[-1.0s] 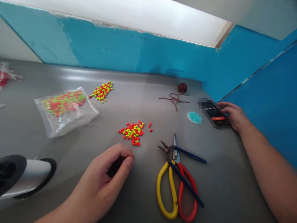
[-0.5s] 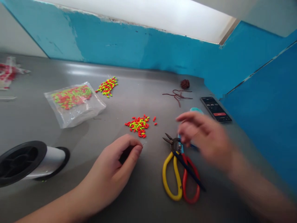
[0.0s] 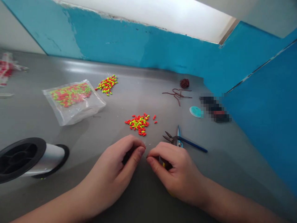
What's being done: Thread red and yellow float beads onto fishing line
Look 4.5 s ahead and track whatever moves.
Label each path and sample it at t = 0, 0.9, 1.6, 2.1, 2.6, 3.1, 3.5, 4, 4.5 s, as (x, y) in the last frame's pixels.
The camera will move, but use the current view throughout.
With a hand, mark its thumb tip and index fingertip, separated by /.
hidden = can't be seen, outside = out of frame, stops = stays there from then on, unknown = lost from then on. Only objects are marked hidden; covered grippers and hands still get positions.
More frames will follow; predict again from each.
yellow float bead: hidden (148, 160) (149, 162) (148, 160) (149, 164) (149, 164) (151, 160) (147, 152) (147, 151)
thin metal needle: hidden hidden hidden hidden hidden (154, 164) (156, 161) (152, 150) (153, 148)
left hand: (142, 148)/(144, 156) (145, 159)/(148, 170) (155, 168)/(152, 178) (147, 164)/(150, 150) (153, 168)/(151, 164) (145, 158)/(150, 170) (150, 162)/(149, 172) (146, 155)/(143, 164) (145, 153)/(143, 162)
right hand: (149, 159)/(149, 166) (150, 164)/(153, 167) (156, 164)/(159, 175) (155, 163)/(151, 173) (156, 165)/(156, 180) (156, 165)/(158, 176) (157, 161)/(163, 171) (176, 133)/(175, 132) (180, 161)/(179, 143)

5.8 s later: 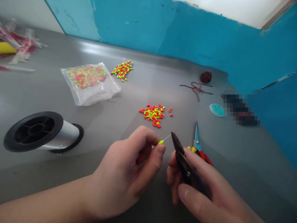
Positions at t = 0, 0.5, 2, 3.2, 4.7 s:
blue-handled pliers: (183, 162) (181, 163) (182, 160) (185, 157) (201, 135)
thin metal needle: (168, 137) (170, 139) (170, 138) (172, 136) (189, 120)
left hand: (158, 148)/(157, 154) (158, 152)/(156, 157) (161, 145)/(159, 157) (158, 147)/(154, 159) (152, 138)/(150, 148)
right hand: (175, 188)/(171, 179) (173, 187)/(175, 183) (172, 178)/(174, 178) (181, 182)/(186, 177) (190, 155)/(190, 154)

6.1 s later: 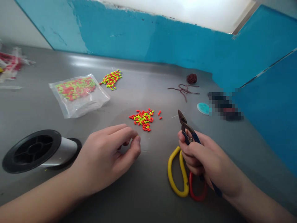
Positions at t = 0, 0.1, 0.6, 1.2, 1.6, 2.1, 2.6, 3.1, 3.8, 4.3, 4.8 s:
blue-handled pliers: (187, 130) (187, 130) (186, 130) (174, 149) (174, 155) (172, 156) (182, 125) stops
yellow float bead: hidden hidden (142, 132) (135, 151) (135, 151) (135, 151) (135, 151) (135, 151) (135, 151) (135, 151) hidden
thin metal needle: (177, 116) (177, 116) (176, 116) (163, 135) (161, 140) (155, 144) (153, 146) hidden hidden hidden hidden
left hand: (135, 139)/(135, 148) (135, 138)/(134, 147) (136, 143)/(140, 140) (129, 123)/(145, 121) (150, 145)/(154, 142) (154, 148)/(150, 157) (152, 151)/(151, 156) (153, 166)/(153, 177) (151, 165)/(159, 173) (153, 171)/(153, 169) (161, 172)/(164, 173)
right hand: (179, 151)/(181, 144) (180, 151)/(182, 144) (178, 152)/(181, 144) (170, 169)/(169, 165) (171, 168)/(171, 173) (170, 169)/(169, 173) (179, 132)/(185, 113) (162, 171)/(157, 161) (166, 162)/(163, 168) (170, 169)/(163, 176) (176, 179)/(161, 182)

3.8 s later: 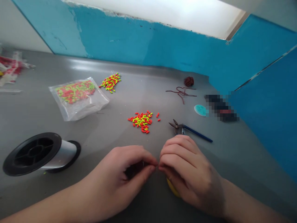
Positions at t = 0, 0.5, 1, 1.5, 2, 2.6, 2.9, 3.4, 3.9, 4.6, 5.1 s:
thin metal needle: hidden hidden hidden hidden hidden (158, 171) (158, 168) (158, 163) (157, 167) (158, 170) (156, 172)
left hand: (149, 166)/(157, 174) (151, 172)/(151, 170) (159, 173)/(162, 174) (161, 183)/(158, 183) (158, 176)/(159, 182) (156, 172)/(153, 180) (155, 166)/(150, 178) (155, 157)/(152, 172) (153, 161)/(153, 173) (142, 169)/(152, 176) (155, 177)/(160, 156)
right hand: (164, 163)/(161, 169) (168, 169)/(161, 176) (173, 178)/(159, 182) (171, 179)/(159, 181) (170, 176)/(160, 181) (169, 170)/(161, 177) (170, 168)/(162, 174) (167, 160)/(163, 167) (167, 165)/(162, 170) (169, 166)/(163, 173) (168, 167)/(162, 173)

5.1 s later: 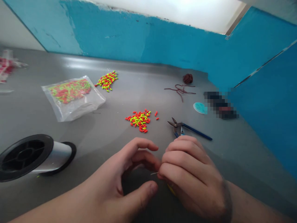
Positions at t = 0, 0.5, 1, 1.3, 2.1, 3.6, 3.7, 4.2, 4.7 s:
red float bead: (157, 119) (157, 119) (157, 119) (157, 119) hidden (160, 145) (160, 145) (162, 144) (160, 148)
thin metal needle: (155, 173) (155, 171) (155, 162) (155, 158) hidden (153, 151) (154, 151) (155, 153) (156, 155)
left hand: (154, 179)/(158, 157) (151, 163)/(157, 175) (157, 168)/(157, 183) (153, 157)/(147, 174) (135, 132)/(131, 143) (155, 152)/(151, 168) (156, 153)/(151, 168) (157, 157)/(156, 170) (159, 159)/(155, 173)
right hand: (167, 168)/(160, 175) (166, 168)/(160, 174) (166, 168)/(160, 173) (170, 152)/(166, 157) (160, 119)/(157, 120) (157, 145)/(162, 146) (157, 145)/(161, 146) (159, 145)/(162, 145) (162, 148)/(162, 146)

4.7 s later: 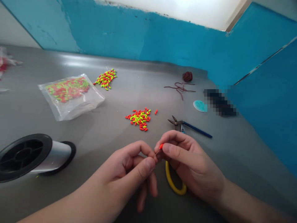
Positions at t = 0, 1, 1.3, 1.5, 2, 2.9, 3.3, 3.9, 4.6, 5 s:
red float bead: (161, 146) (160, 149) (160, 149) (160, 149) (160, 149) (159, 149) (159, 149) (156, 152) (163, 147) (160, 149)
left hand: (161, 157)/(156, 171) (160, 155)/(155, 170) (160, 157)/(155, 171) (159, 156)/(156, 170) (161, 157)/(156, 173) (160, 157)/(155, 171) (160, 157)/(155, 171) (158, 158)/(155, 172) (159, 167)/(160, 178) (156, 165)/(157, 178)
right hand: (163, 146)/(163, 144) (159, 147)/(160, 147) (159, 149)/(160, 149) (159, 148)/(160, 148) (158, 150)/(160, 149) (159, 149)/(160, 148) (159, 148)/(161, 147) (153, 157)/(156, 151) (159, 146)/(161, 158) (156, 147)/(158, 160)

